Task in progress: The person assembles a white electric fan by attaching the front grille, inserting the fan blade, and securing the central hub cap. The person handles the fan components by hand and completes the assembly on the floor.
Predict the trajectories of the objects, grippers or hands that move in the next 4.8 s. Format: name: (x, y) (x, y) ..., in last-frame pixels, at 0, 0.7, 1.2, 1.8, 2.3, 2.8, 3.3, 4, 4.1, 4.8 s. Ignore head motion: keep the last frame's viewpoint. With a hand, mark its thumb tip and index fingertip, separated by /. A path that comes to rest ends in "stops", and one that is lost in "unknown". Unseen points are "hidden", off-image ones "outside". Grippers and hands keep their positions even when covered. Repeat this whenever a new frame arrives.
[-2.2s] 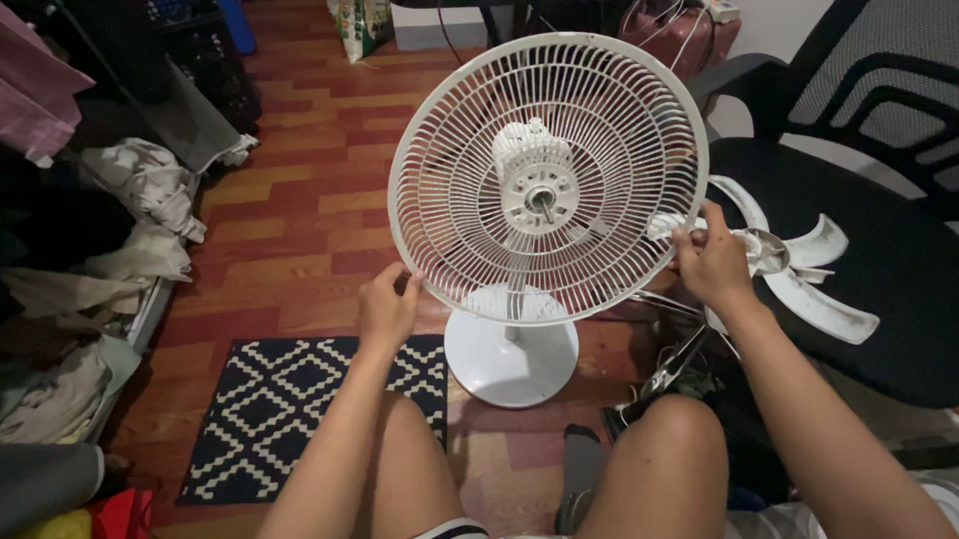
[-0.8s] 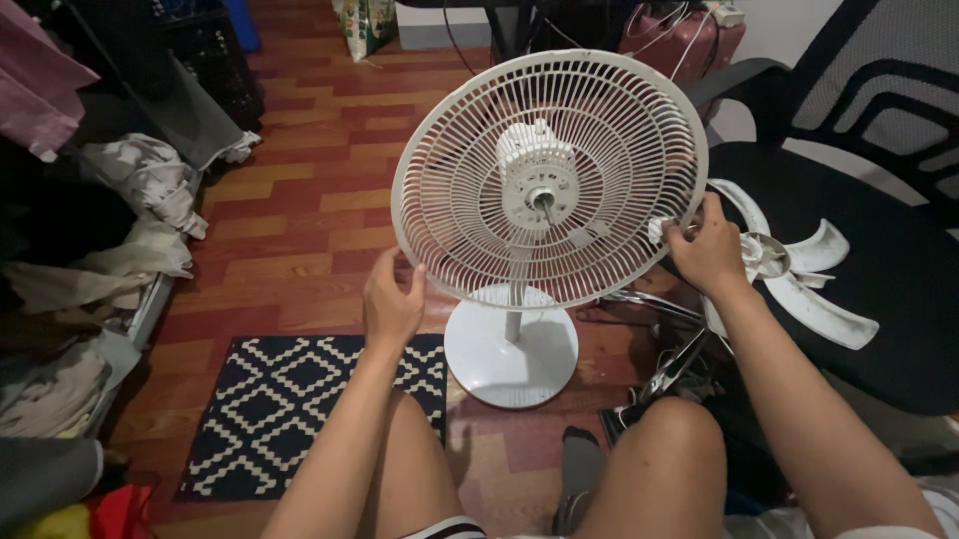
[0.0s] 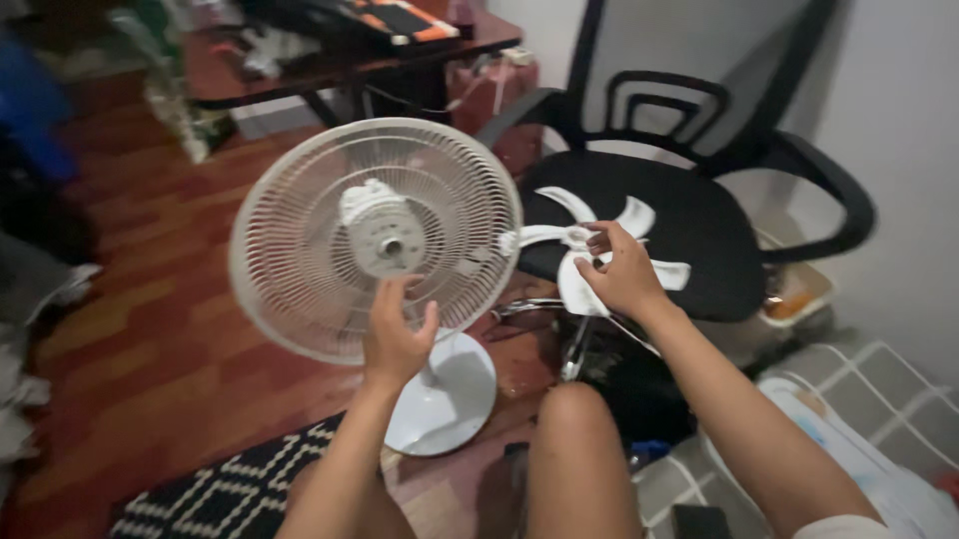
white plastic ring nut: (577, 237) (577, 237) (581, 235) (523, 258) (422, 269) (406, 263) (410, 256) (401, 253) stops
left hand: (432, 305)/(420, 278) (553, 295)/(554, 266) (535, 285)/(534, 258) (473, 292)/(468, 270) (384, 290)/(366, 254) (259, 304)/(214, 300) (273, 282)/(265, 299) (263, 279)/(258, 297) stops
right hand: (578, 263)/(591, 229) (621, 251)/(628, 230) (571, 249)/(588, 218) (512, 278)/(526, 237) (411, 286)/(419, 251) (399, 280)/(413, 245) (399, 277)/(409, 235) (396, 272)/(401, 235) (395, 269)/(400, 233) (386, 264)/(396, 235)

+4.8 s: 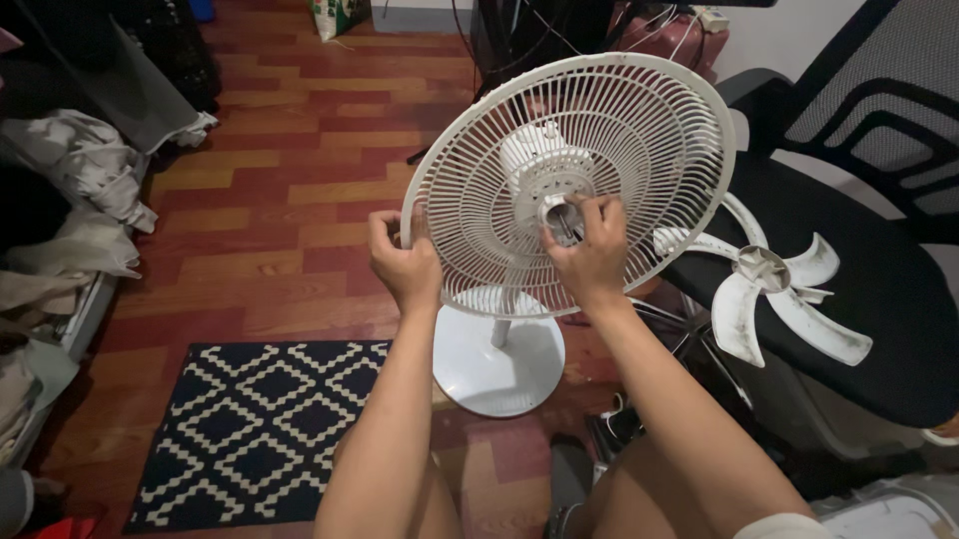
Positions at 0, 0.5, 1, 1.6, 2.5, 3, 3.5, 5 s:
right hand: (546, 230)/(572, 201) (536, 221)/(577, 204) (545, 230)/(561, 201) (548, 235)/(579, 208) (573, 261)/(583, 221) (565, 265)/(571, 240) (569, 265)/(579, 240) (546, 226)/(553, 189)

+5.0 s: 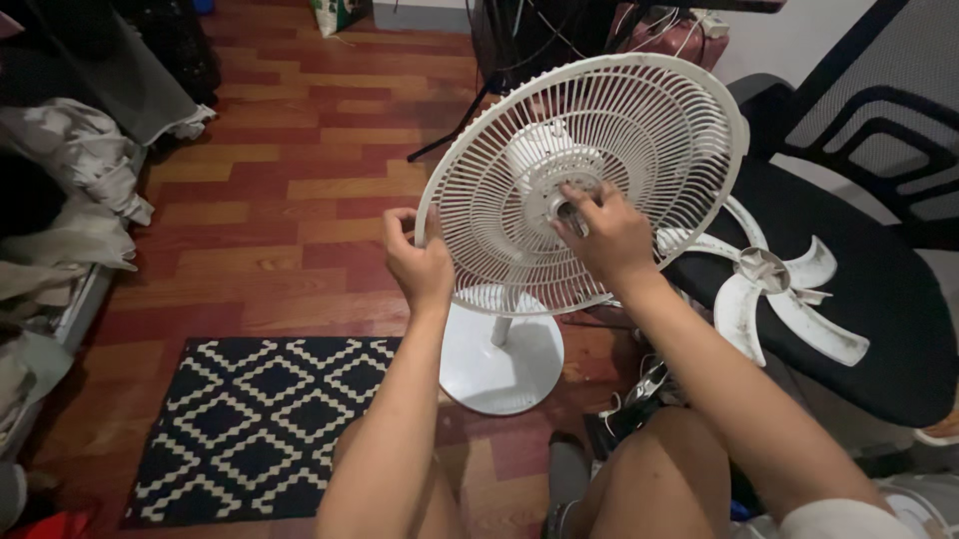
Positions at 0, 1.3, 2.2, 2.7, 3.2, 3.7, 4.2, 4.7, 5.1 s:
right hand: (555, 224)/(563, 187) (546, 212)/(595, 215) (560, 197)/(592, 202) (577, 191)/(576, 225) (605, 222)/(608, 204) (585, 231)/(581, 188) (587, 208)/(584, 190) (586, 226)/(580, 196) (587, 211)/(582, 192)

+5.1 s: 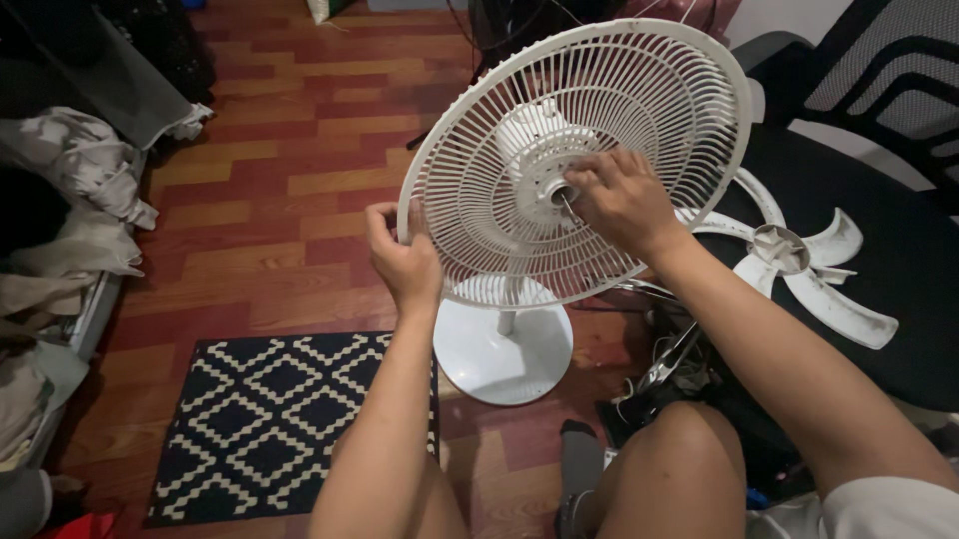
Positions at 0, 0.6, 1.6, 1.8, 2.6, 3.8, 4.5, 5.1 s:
white five-blade fan propeller: (781, 249) (781, 249) (781, 249) (781, 249) (780, 242) (772, 237) (844, 273) (754, 282)
small white hub cap: (835, 275) (835, 275) (835, 275) (849, 266) (857, 256) (864, 287) stops
left hand: (417, 200)/(404, 215) (421, 199)/(405, 214) (789, 326)/(790, 301) (785, 306)/(775, 283) (798, 279)/(765, 248) (807, 262)/(771, 243) (862, 324)/(834, 300) (743, 333)/(735, 325)
right hand: (579, 195)/(572, 175) (575, 185)/(579, 177) (873, 292)/(906, 271) (850, 276)/(890, 255) (858, 264)/(884, 256) (918, 284)/(924, 285) (890, 334)/(854, 307) (821, 315)/(778, 285)

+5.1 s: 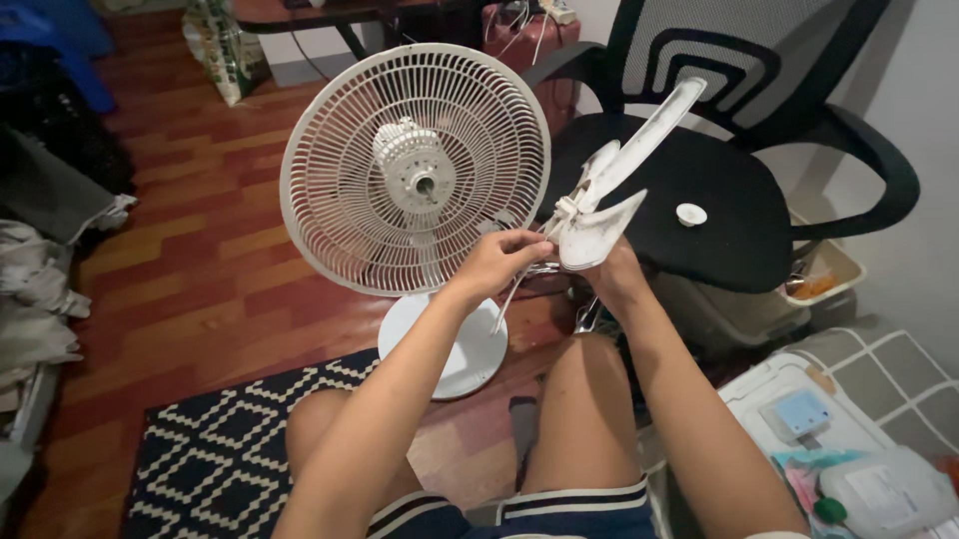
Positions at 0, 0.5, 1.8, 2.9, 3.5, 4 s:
white five-blade fan propeller: (578, 222) (534, 215) (426, 210) (417, 196) stops
left hand: (544, 248)/(548, 248) (412, 241)/(417, 233) (316, 259)/(287, 226) stops
right hand: (593, 222)/(569, 211) (521, 229)/(549, 218) (409, 235)/(447, 188) (402, 222)/(431, 173) (402, 223)/(427, 173) (395, 217)/(438, 177)

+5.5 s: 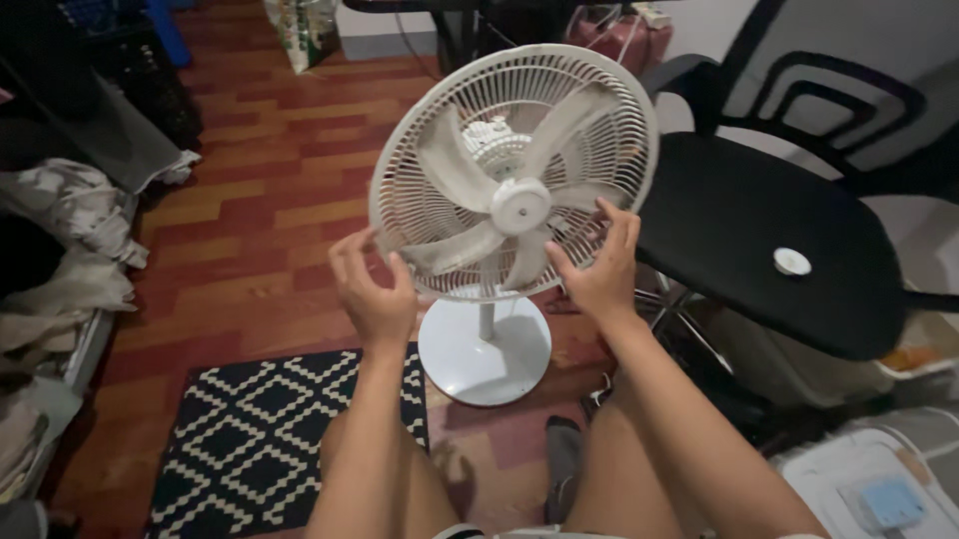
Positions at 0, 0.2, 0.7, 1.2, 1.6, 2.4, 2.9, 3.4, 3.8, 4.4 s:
small white hub cap: (791, 262) (791, 262) (791, 262) (791, 262) (790, 252) (541, 271) (552, 244) (526, 225) (528, 219) (530, 209)
left hand: (393, 258)/(374, 231) (475, 261)/(475, 235) (708, 279)/(719, 252) (728, 280)/(738, 254) (710, 275)/(720, 249) (521, 284)/(521, 266) (436, 230)/(434, 207) (438, 249)/(431, 222) (484, 262)/(475, 224) (493, 262)/(489, 225)
right hand: (551, 247)/(601, 200) (627, 248)/(647, 224) (806, 294)/(854, 270) (782, 269)/(831, 242) (778, 253)/(817, 237) (532, 293)/(550, 250) (527, 257)/(555, 225) (518, 239)/(530, 215) (515, 233)/(526, 209) (509, 217)/(540, 219)

